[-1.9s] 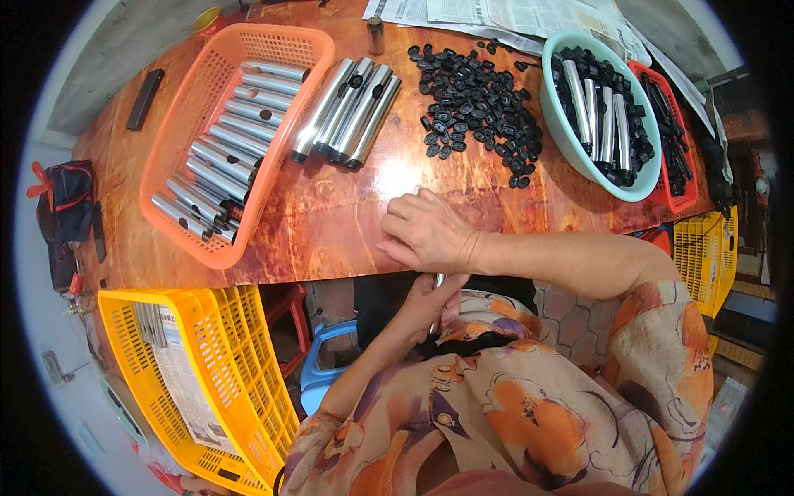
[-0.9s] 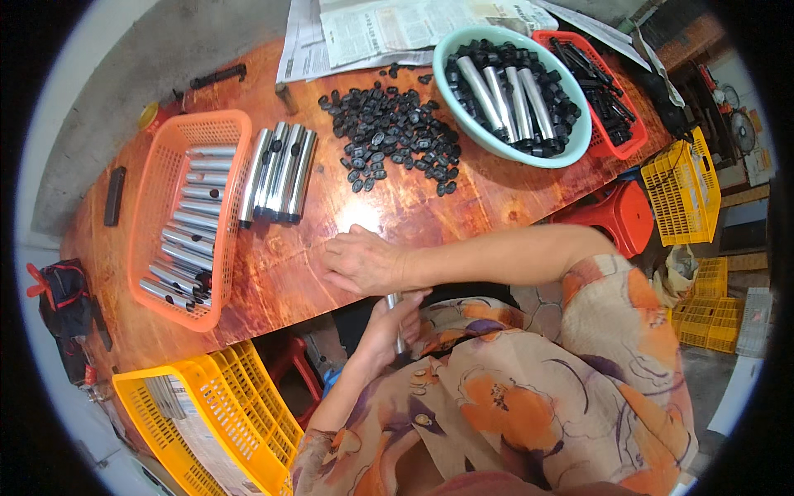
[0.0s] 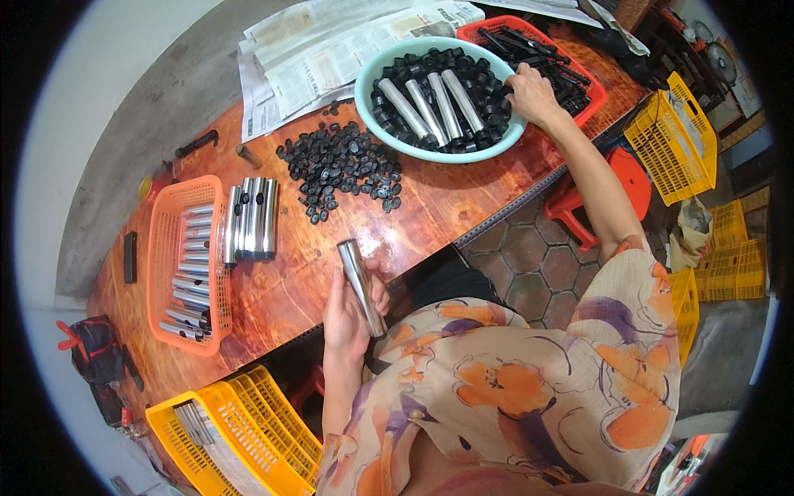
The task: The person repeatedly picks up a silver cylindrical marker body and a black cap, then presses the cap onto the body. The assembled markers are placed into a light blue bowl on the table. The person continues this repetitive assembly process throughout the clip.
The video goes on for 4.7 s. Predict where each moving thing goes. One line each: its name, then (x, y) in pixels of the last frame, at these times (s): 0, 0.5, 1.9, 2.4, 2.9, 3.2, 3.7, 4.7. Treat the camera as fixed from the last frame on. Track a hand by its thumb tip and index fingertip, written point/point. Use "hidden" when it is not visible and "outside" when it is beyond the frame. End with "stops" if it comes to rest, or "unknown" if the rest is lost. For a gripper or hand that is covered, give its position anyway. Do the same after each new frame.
silver marker body: (361, 288) (398, 256) (378, 247) (390, 254) (362, 236) (398, 191) (478, 82) (473, 95)
black end cap: hidden (420, 171) (383, 215) (365, 205) (351, 197) (377, 143) hidden hidden
left hand: (336, 269)/(376, 266) (383, 238)/(397, 227) (382, 256)/(374, 231) (397, 269)/(384, 240) (382, 229)/(370, 210) (348, 196)/(338, 181) (248, 207)/(233, 203) (279, 209)/(268, 206)
right hand: (511, 96)/(511, 87) (429, 170)/(415, 161) (398, 222)/(379, 203) (353, 258)/(349, 247) (388, 232)/(370, 217) (408, 212)/(398, 181) (483, 95)/(493, 77) (373, 200)/(371, 192)

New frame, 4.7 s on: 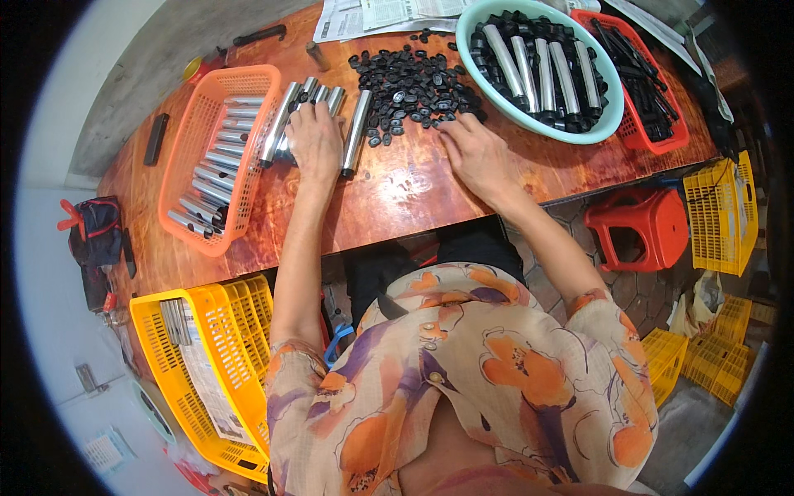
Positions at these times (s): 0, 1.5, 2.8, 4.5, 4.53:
silver marker body: (330, 114) (388, 161) (413, 213) (400, 271) (399, 271)
small black oval insert: hidden (391, 143) (413, 179) hidden hidden
left hand: (336, 117)/(325, 111) (381, 149)/(386, 130) (403, 173)/(430, 180) (406, 245)/(411, 251) (405, 245)/(409, 252)
right hand: (443, 139)/(443, 130) (399, 137)/(396, 132) (414, 142)/(405, 137) (361, 210)/(370, 193) (355, 215)/(362, 195)

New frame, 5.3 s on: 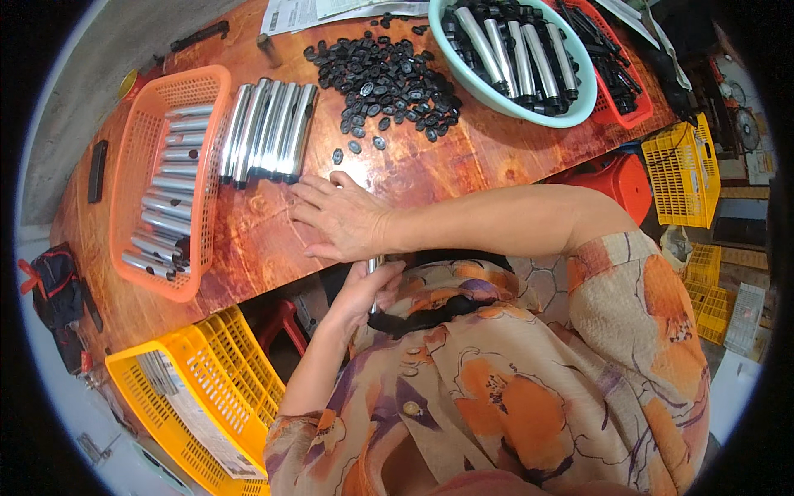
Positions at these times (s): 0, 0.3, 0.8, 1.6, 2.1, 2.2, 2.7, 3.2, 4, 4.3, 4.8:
silver marker body: (373, 273) (377, 267) (365, 287) (382, 166) (396, 166) (400, 168) (397, 168) (435, 176) (452, 204) (456, 191) (407, 169)
black end cap: hidden hidden hidden hidden (504, 1) outside (406, 140) (437, 142) (464, 163) (471, 168) (403, 131)
small black oval insert: hidden hidden hidden hidden hidden hidden hidden (418, 187) (437, 197) (443, 199) (397, 175)
left hand: (402, 263)/(393, 270) (405, 264)/(397, 270) (384, 263)/(382, 273) (370, 168)/(378, 149) (396, 175)/(390, 152) (399, 176)/(389, 153) (389, 173)/(394, 165) (432, 181)/(438, 173) (441, 217)/(440, 183) (463, 206)/(449, 180) (429, 168)/(422, 160)
right hand: (314, 251)/(295, 213) (312, 252)/(295, 215) (313, 241)/(301, 216) (537, 20)/(537, 13) (498, 1)/outside outside (412, 133)/(399, 122) (450, 145)/(432, 131) (432, 131)/(404, 156) (482, 93)/(422, 110) (440, 168)/(417, 141)

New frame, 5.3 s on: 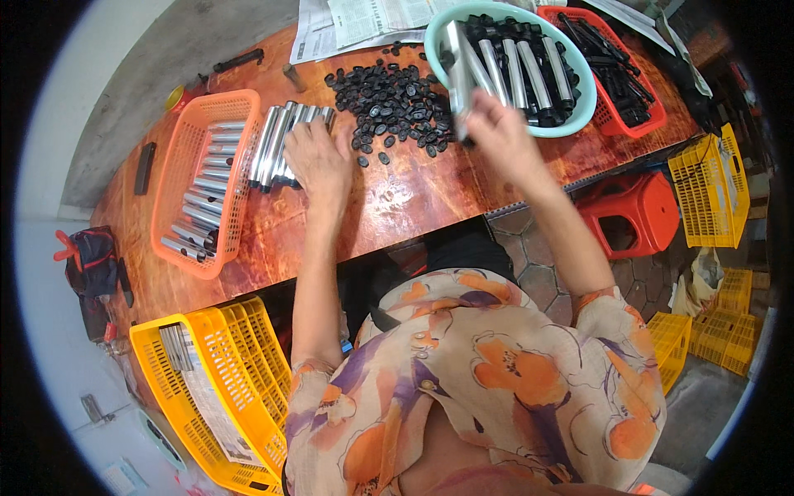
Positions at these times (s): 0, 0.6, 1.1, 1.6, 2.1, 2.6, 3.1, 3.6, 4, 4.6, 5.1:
silver marker body: (459, 81) (503, 63) stops
silver marker body: (321, 136) (306, 141) (337, 203) (376, 200) (381, 204) (374, 206) (375, 206) (367, 206) (407, 228) (401, 240) (396, 257)
small black oval insert: (441, 119) (496, 42) stops
small black oval insert: hidden hidden (385, 160) (373, 179) (377, 181) (365, 185) (367, 190) (359, 191) hidden hidden hidden
left hand: (346, 129)/(329, 126) (319, 131)/(306, 132) (322, 187)/(341, 178) (368, 183)/(370, 162) (372, 183)/(388, 171) (362, 185)/(382, 177) (358, 188)/(380, 171) (355, 190)/(372, 176) (385, 202)/(416, 198) (416, 253)/(398, 232) (411, 256)/(413, 252)
right hand: (460, 119)/(457, 111) (455, 106)/(458, 86) (387, 165)/(385, 156) (382, 175)/(381, 167) (386, 179)/(384, 174) (401, 169)/(402, 156) (381, 198)/(389, 189) (383, 196)/(384, 182) (385, 191)/(388, 186) (385, 201)/(398, 214) (372, 224)/(393, 222)

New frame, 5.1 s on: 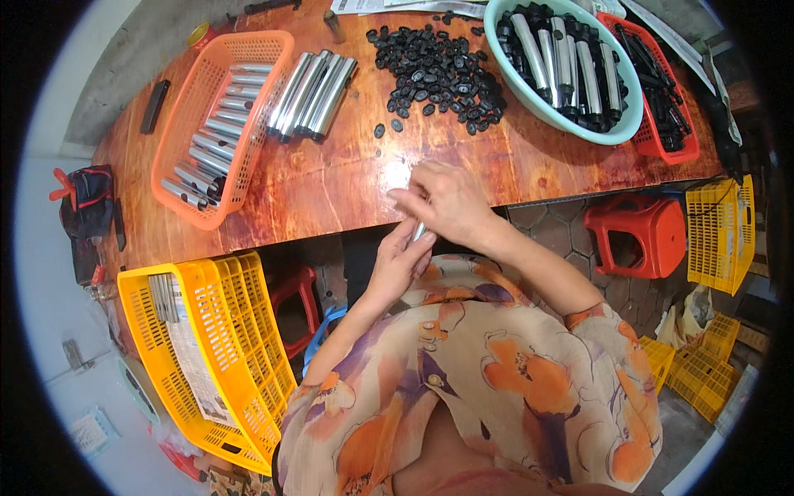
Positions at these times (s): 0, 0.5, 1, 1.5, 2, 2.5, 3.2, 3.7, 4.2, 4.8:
silver marker body: (418, 232) (404, 265) (398, 263) (390, 258) (379, 232) (388, 152) (409, 156) (412, 154) (413, 167) (451, 188)
black end cap: hidden hidden hidden hidden hidden (511, 73) (415, 130) (418, 121) (451, 152) (479, 180)
small black oval insert: hidden hidden hidden hidden hidden hidden (400, 159) (401, 160) (410, 165) (456, 189)
left hand: (432, 234)/(433, 229) (417, 229)/(417, 247) (427, 247)/(419, 258) (426, 250)/(423, 250) (369, 208)/(405, 218) (391, 151)/(401, 134) (419, 158)/(414, 148) (416, 160)/(416, 142) (443, 164)/(437, 141) (450, 197)/(436, 178)
right hand: (397, 192)/(418, 194) (361, 221)/(354, 203) (357, 228)/(343, 212) (352, 224)/(340, 203) (414, 144)/(414, 133) (523, 77)/(511, 70) (434, 130)/(416, 111) (437, 168)/(422, 132) (428, 192)/(423, 138) (464, 122)/(441, 133)

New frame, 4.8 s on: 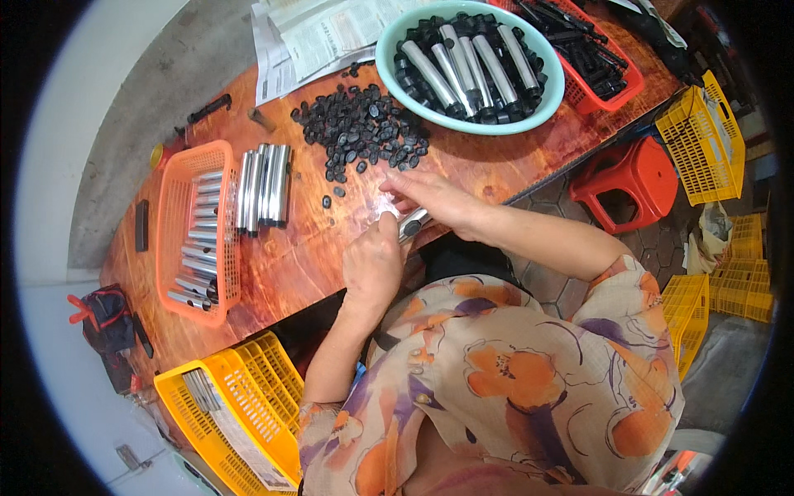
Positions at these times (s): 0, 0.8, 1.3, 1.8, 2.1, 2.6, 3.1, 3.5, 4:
silver marker body: (407, 228) (377, 186) (513, 53) (505, 64) stops
silver marker body: (282, 185) (282, 185) (282, 172) (291, 174) (315, 220) (334, 233) (333, 236) (331, 236) (348, 246)
black end cap: (427, 213) (346, 148) (490, 22) hidden hidden hidden hidden hidden hidden
left hand: (408, 236)/(388, 225) (383, 198)/(390, 184) (299, 182)/(280, 178) (297, 170)/(286, 169) (301, 203)/(309, 201) (314, 222)/(331, 205) (311, 224)/(331, 206) (315, 222)/(331, 206) (336, 231)/(347, 218)
right hand: (389, 170)/(381, 182) (405, 235)/(396, 196) (516, 69)/(533, 66) (481, 103)/(487, 88) (417, 187)/(420, 179) (402, 177)/(407, 169) (404, 183)/(399, 175) (428, 140)/(424, 131) (385, 166)/(383, 157)

